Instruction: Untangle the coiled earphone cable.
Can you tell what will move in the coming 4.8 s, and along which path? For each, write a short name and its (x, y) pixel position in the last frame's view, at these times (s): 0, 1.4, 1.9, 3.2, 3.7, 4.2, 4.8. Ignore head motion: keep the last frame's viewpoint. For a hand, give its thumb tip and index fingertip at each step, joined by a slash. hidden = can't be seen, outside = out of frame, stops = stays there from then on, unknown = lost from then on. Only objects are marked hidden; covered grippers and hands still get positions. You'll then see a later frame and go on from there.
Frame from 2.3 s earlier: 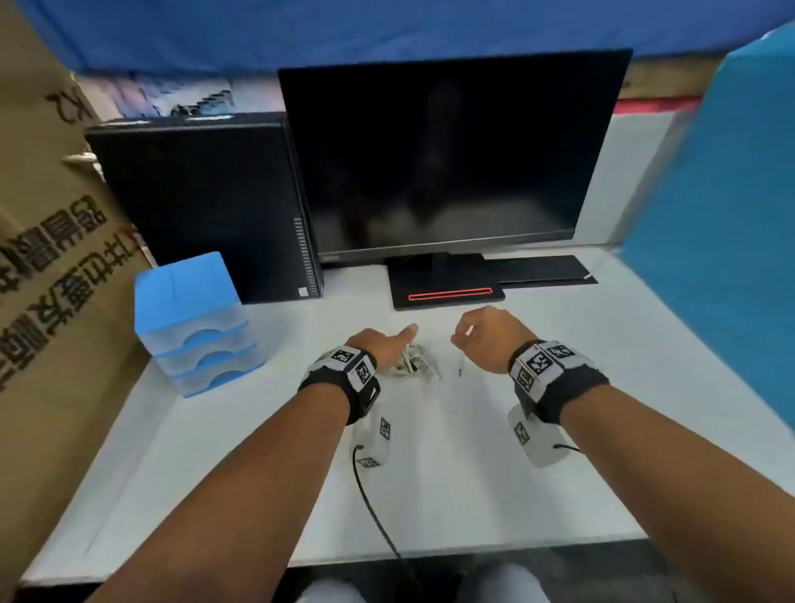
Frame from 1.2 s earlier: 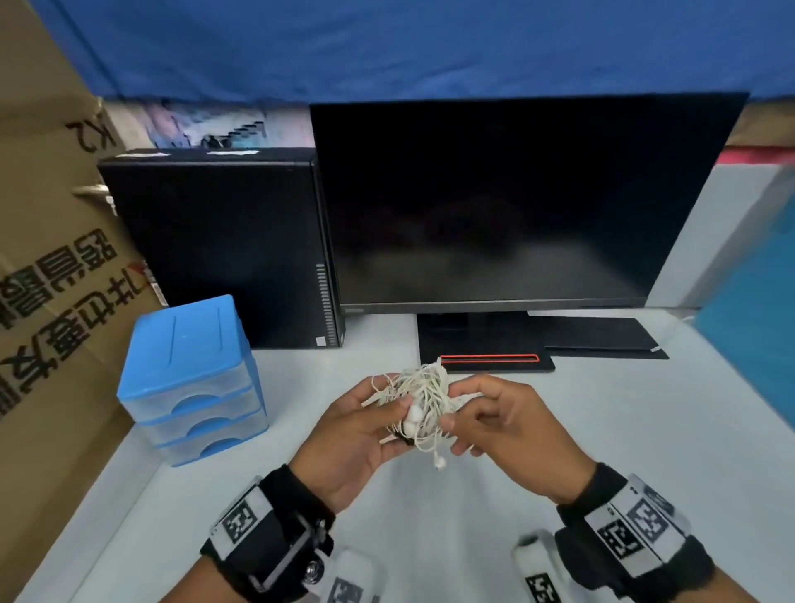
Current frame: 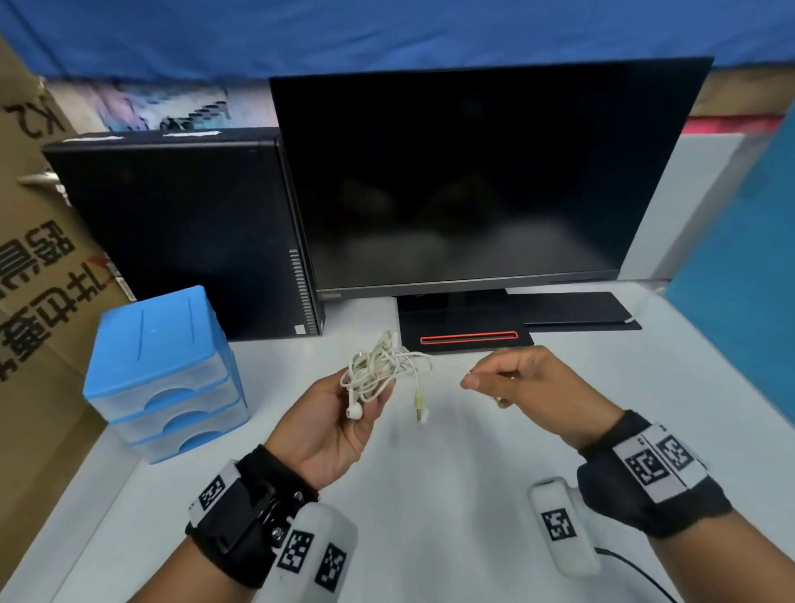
tangled white earphone cable: (379, 370) (409, 364) (423, 373) (428, 408) (417, 415) (410, 373) (425, 385)
left hand: (366, 364)/(396, 362) (381, 384)/(395, 342) (406, 382)/(413, 349) (401, 409)/(427, 385) (389, 410)/(420, 394) (390, 384)/(390, 328) (420, 390)/(405, 356)
right hand: (467, 381)/(465, 388) (445, 390)/(441, 360) (447, 383)/(433, 351) (460, 375)/(463, 381) (485, 358)/(490, 354) (453, 394)/(451, 397) (457, 411)/(460, 400)

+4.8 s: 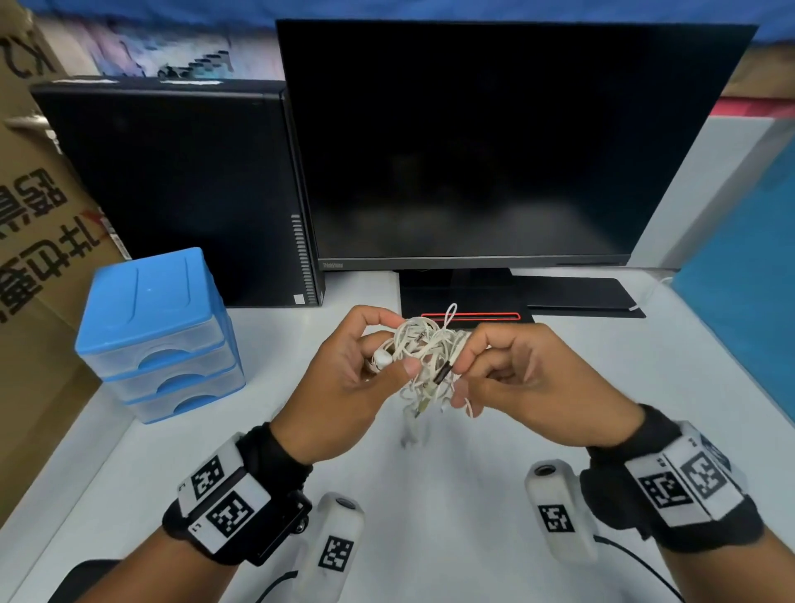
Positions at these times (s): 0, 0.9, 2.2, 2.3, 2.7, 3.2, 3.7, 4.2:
tangled white earphone cable: (427, 357) (432, 368) (441, 422) (444, 421) (445, 430) (441, 416) (429, 379) (418, 380)
left hand: (422, 361)/(408, 326) (407, 358)/(424, 366) (423, 405)/(427, 404) (422, 403)/(428, 402) (477, 459)/(435, 408) (429, 386)/(441, 389) (410, 348)/(425, 362) (407, 345)/(423, 358)
right hand: (458, 385)/(461, 374) (448, 386)/(468, 375) (475, 387)/(473, 381) (478, 345)/(486, 363) (522, 284)/(519, 306) (517, 315)/(518, 339) (458, 356)/(463, 371) (440, 378)/(448, 378)

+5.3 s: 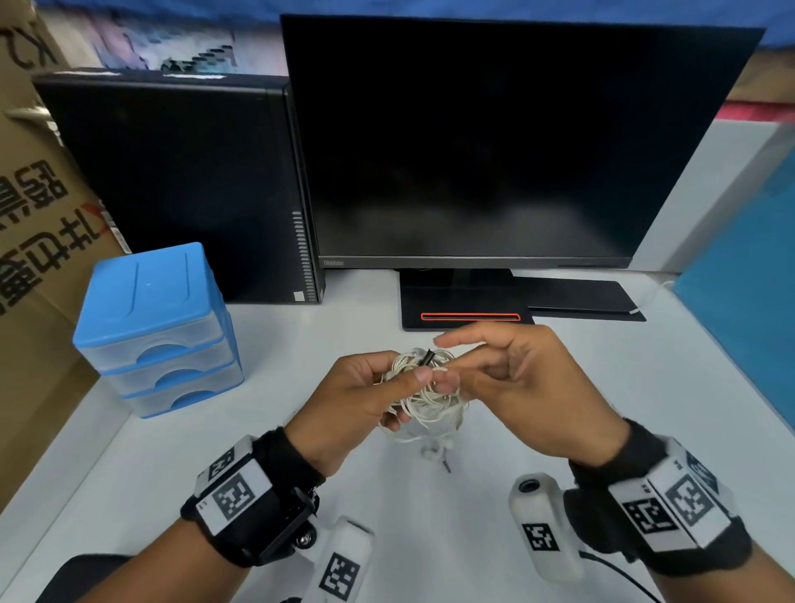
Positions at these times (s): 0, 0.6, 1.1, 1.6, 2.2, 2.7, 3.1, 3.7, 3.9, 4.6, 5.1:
tangled white earphone cable: (425, 390) (410, 372) (353, 313) (335, 301) (337, 280) (387, 300) (409, 318) (427, 328) (434, 335) (434, 365) (444, 385)
left hand: (431, 371)/(434, 380) (401, 354)/(402, 371) (331, 299)/(341, 306) (322, 290)/(331, 296) (338, 298)/(339, 293) (367, 331)/(383, 307) (382, 340)/(406, 325) (385, 355)/(411, 343) (393, 363)/(422, 341) (390, 376)/(418, 378) (389, 397)/(426, 409)
right hand: (446, 374)/(435, 348) (481, 309)/(487, 350) (611, 251)/(562, 271) (595, 257)/(547, 297) (509, 385)/(492, 338) (436, 355)/(423, 347) (429, 361)/(421, 362) (426, 374)/(430, 341) (431, 367)/(454, 339) (457, 334)/(453, 308) (460, 349)/(457, 351)

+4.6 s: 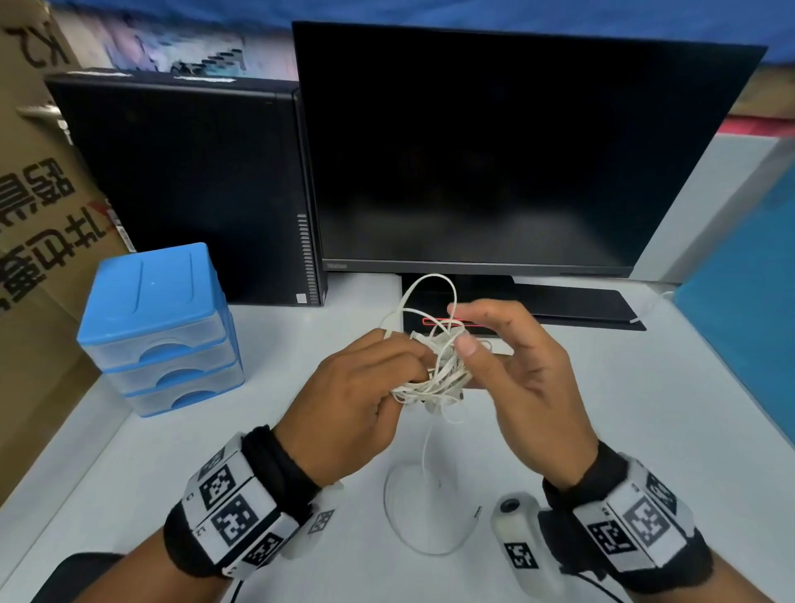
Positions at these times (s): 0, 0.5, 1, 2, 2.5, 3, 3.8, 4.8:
tangled white earphone cable: (437, 369) (447, 390) (425, 438) (345, 348) (370, 356) (365, 362) (375, 374) (387, 326)
left hand: (393, 380)/(421, 382) (392, 401)/(428, 413) (386, 421)/(394, 427) (339, 347)/(364, 332) (358, 355)/(390, 331) (360, 361)/(376, 354) (373, 370)/(388, 359) (366, 330)/(397, 315)
right hand: (461, 339)/(457, 313) (463, 354)/(460, 356) (466, 361)/(467, 366) (450, 445)/(413, 475) (484, 328)/(484, 347) (477, 364)/(462, 322) (530, 326)/(520, 338) (454, 351)/(456, 351)

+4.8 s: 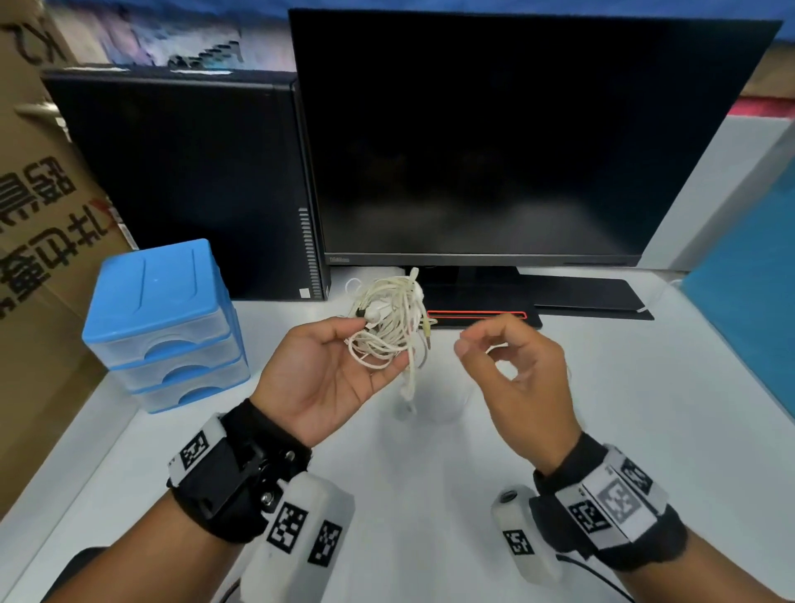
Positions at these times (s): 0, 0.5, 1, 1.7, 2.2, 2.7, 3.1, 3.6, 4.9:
tangled white earphone cable: (391, 320) (406, 320) (424, 326) (419, 320) (436, 337) (447, 354) (437, 361) (408, 377) (318, 330)
left hand: (370, 324)/(401, 308) (385, 317)/(416, 311) (401, 332)/(430, 321) (409, 341)/(414, 320) (411, 348)/(431, 330) (392, 356)/(428, 339) (387, 366)/(419, 357) (382, 370)/(400, 382) (301, 330)/(327, 318)
right hand: (459, 344)/(461, 344) (414, 392)/(425, 360) (412, 390)/(399, 391) (429, 373)/(427, 370) (433, 371)/(451, 325) (506, 322)/(466, 282) (462, 331)/(447, 340) (541, 291)/(561, 324) (596, 337)/(606, 342)

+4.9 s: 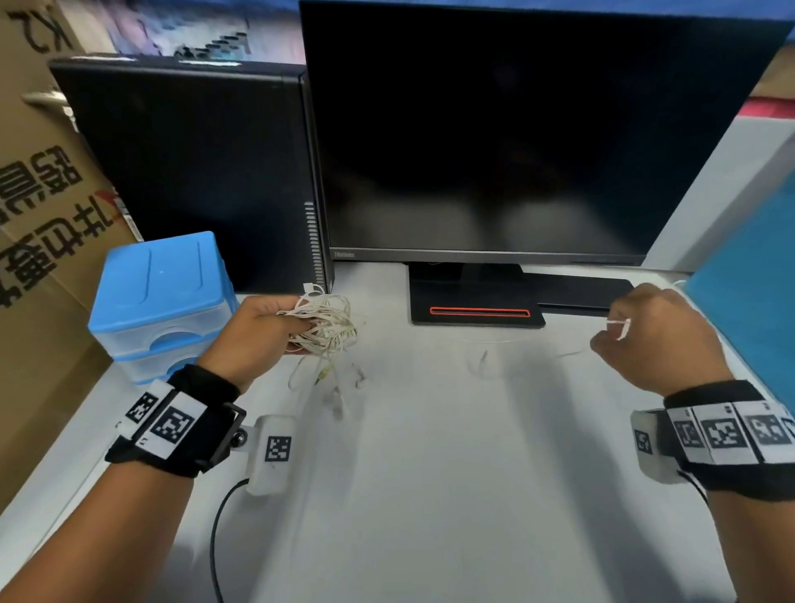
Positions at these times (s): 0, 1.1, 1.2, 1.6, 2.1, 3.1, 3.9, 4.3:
tangled white earphone cable: (323, 323) (411, 372) (414, 376) (413, 409) (406, 403) (325, 335) (427, 375) (438, 397)
left hand: (306, 323)/(333, 311) (410, 374)/(407, 359) (414, 374)/(412, 360) (414, 399)/(421, 399) (413, 394)/(411, 391) (328, 321)/(337, 319) (424, 387)/(428, 341) (436, 397)/(448, 362)
right hand: (600, 335)/(610, 340) (453, 367)/(442, 373) (449, 366)/(436, 374) (420, 387)/(415, 368) (517, 346)/(509, 330) (572, 334)/(580, 321) (490, 334)/(483, 333) (466, 355)/(453, 360)

